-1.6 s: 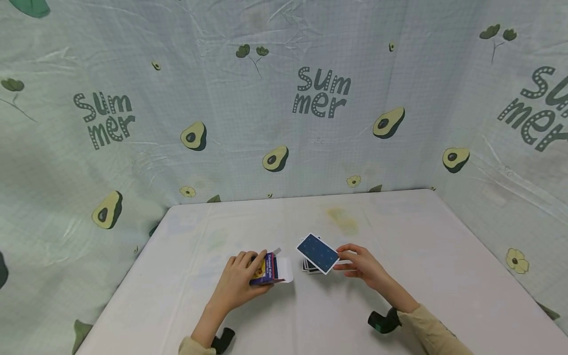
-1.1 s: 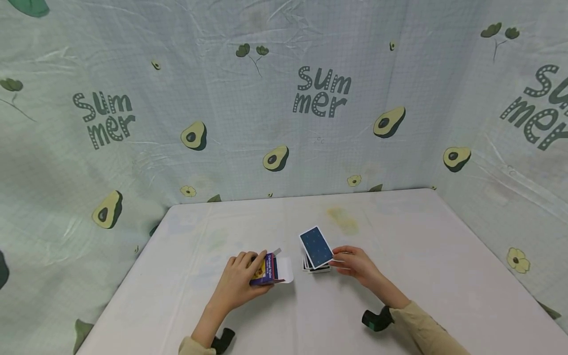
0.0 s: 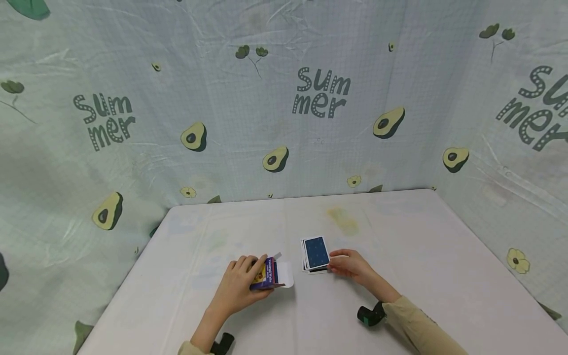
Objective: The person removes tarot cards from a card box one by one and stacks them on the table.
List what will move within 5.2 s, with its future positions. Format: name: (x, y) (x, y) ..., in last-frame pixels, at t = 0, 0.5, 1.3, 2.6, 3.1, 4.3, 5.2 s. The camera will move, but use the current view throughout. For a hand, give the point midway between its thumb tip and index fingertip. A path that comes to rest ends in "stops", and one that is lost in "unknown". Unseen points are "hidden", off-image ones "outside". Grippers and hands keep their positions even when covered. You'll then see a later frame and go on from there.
purple and yellow tarot card box: (265, 274) (266, 274) (269, 275) (281, 278) (287, 278) stops
left hand: (267, 274) (268, 274) (270, 274) (282, 277) (288, 278) (293, 281) (290, 282)
right hand: (325, 258) (327, 259) (328, 259) (309, 267) (303, 273) (299, 278) (301, 273)

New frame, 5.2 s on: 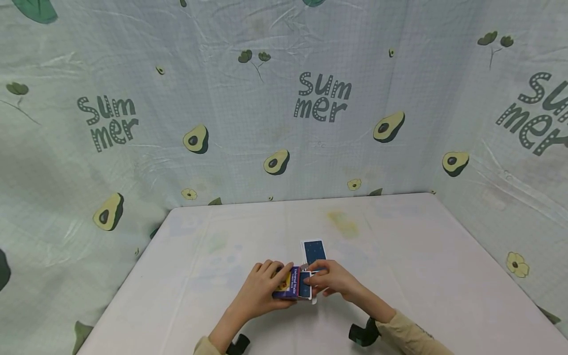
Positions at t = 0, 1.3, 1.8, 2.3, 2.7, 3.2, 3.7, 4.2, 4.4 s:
purple and yellow tarot card box: (288, 283) (280, 283) (277, 282) (274, 280) (270, 275) stops
blue-backed tarot card: (304, 285) (307, 285) (310, 283) (315, 280) (318, 274) (324, 257) (323, 252) (317, 253) (316, 254)
left hand: (290, 285) (284, 284) (281, 283) (277, 280) (273, 275) stops
right hand: (301, 275) (315, 274) (322, 274) (330, 271) (335, 267) (341, 255) (333, 256) (322, 261) (322, 262)

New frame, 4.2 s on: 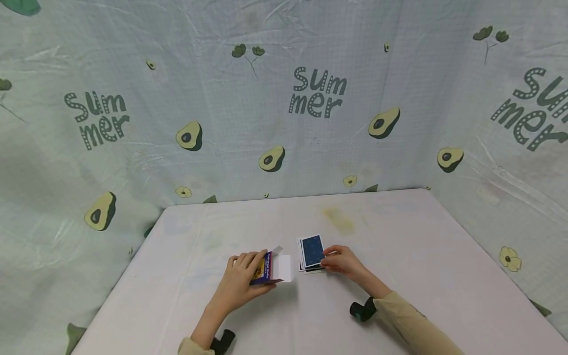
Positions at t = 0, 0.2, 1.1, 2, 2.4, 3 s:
right hand: (318, 258) (318, 259) (322, 259) (336, 250) (337, 247) unknown

